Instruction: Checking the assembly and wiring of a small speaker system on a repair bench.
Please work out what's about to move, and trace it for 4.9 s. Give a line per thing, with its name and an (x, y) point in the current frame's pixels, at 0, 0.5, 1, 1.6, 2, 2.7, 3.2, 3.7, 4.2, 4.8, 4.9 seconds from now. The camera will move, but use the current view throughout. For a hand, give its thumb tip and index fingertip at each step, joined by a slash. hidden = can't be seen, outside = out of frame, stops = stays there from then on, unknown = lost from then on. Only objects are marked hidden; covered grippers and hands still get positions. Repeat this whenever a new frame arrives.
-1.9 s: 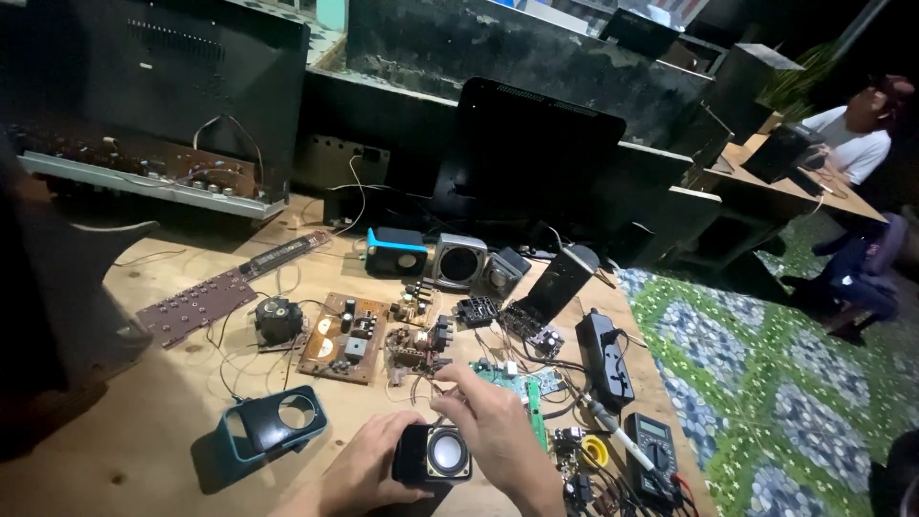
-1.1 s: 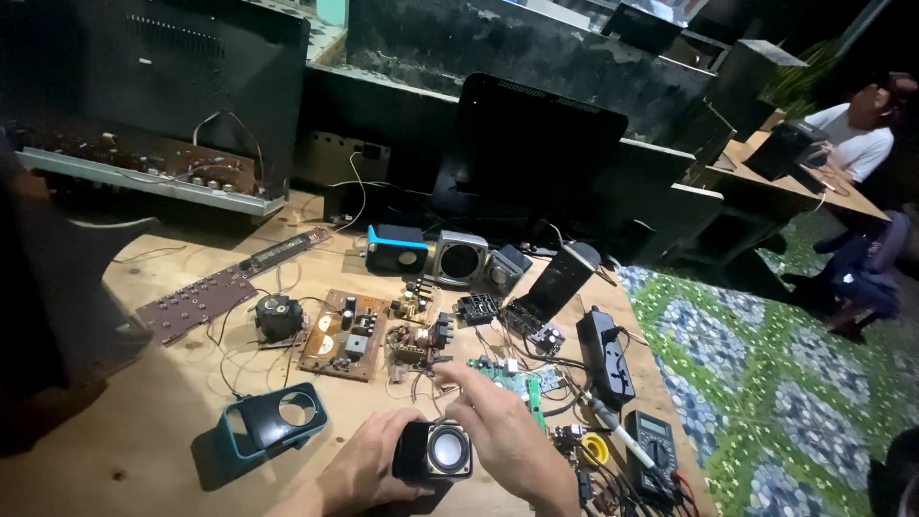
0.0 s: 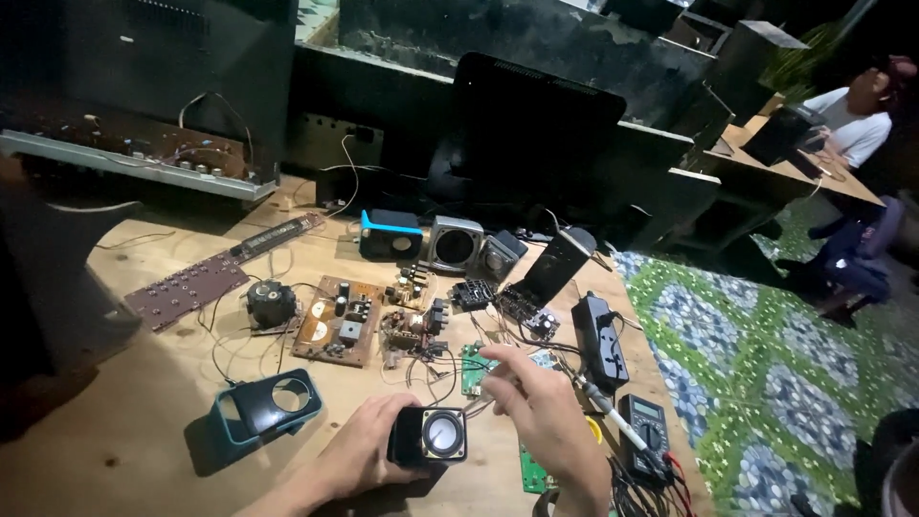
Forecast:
right hand: (489, 380)/(481, 358) (482, 378)/(470, 362) (482, 378)/(470, 362) (480, 377)/(471, 361) (484, 377)/(473, 360) (482, 375)/(472, 358) (482, 377)/(473, 358) (482, 377)/(472, 360) (480, 379)/(468, 363) (474, 372)/(474, 378) (473, 369)/(472, 378)

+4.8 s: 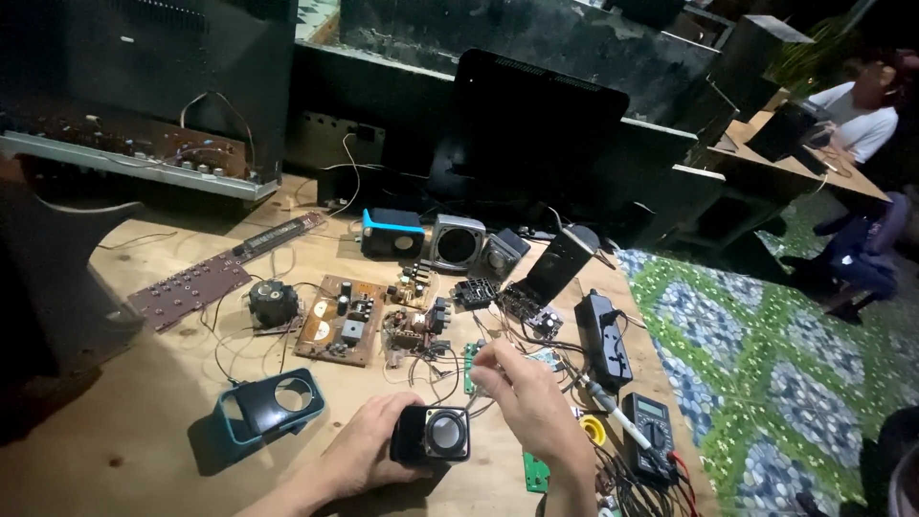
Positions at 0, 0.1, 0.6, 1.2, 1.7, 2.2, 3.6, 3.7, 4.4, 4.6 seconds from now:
right hand: (475, 371)/(476, 377) (474, 368)/(473, 377) (474, 367)/(466, 340) (473, 371)/(464, 346) (472, 369)/(463, 347) (472, 371)/(463, 348) (476, 367)/(473, 340) (479, 364)/(474, 340) (475, 367)/(476, 354) (476, 366)/(477, 360)

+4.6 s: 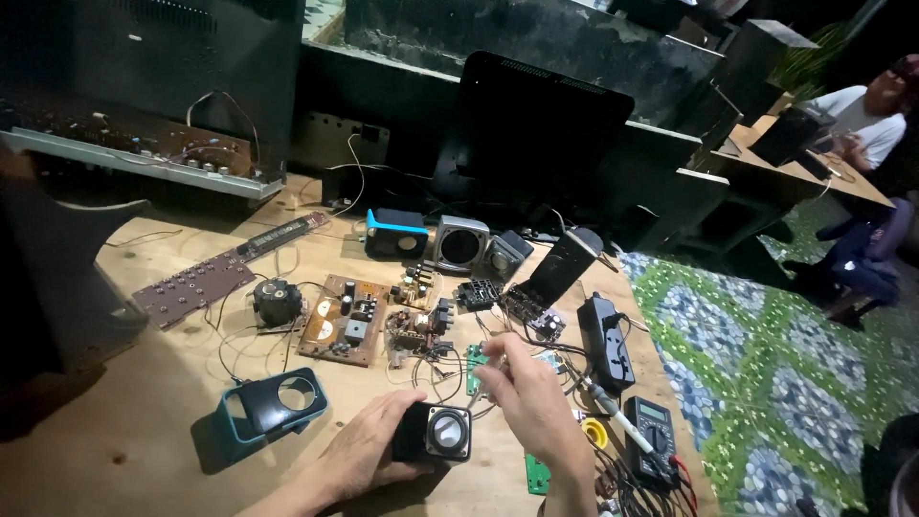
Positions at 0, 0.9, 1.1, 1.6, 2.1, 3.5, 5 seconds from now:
thin metal screwdriver: (480, 388) (455, 391) stops
right hand: (480, 368)/(481, 362) (459, 377)/(457, 372) (456, 379)/(456, 371) (455, 380)/(453, 368) (455, 385)/(446, 370) (448, 376)/(443, 344) (454, 381)/(435, 347)

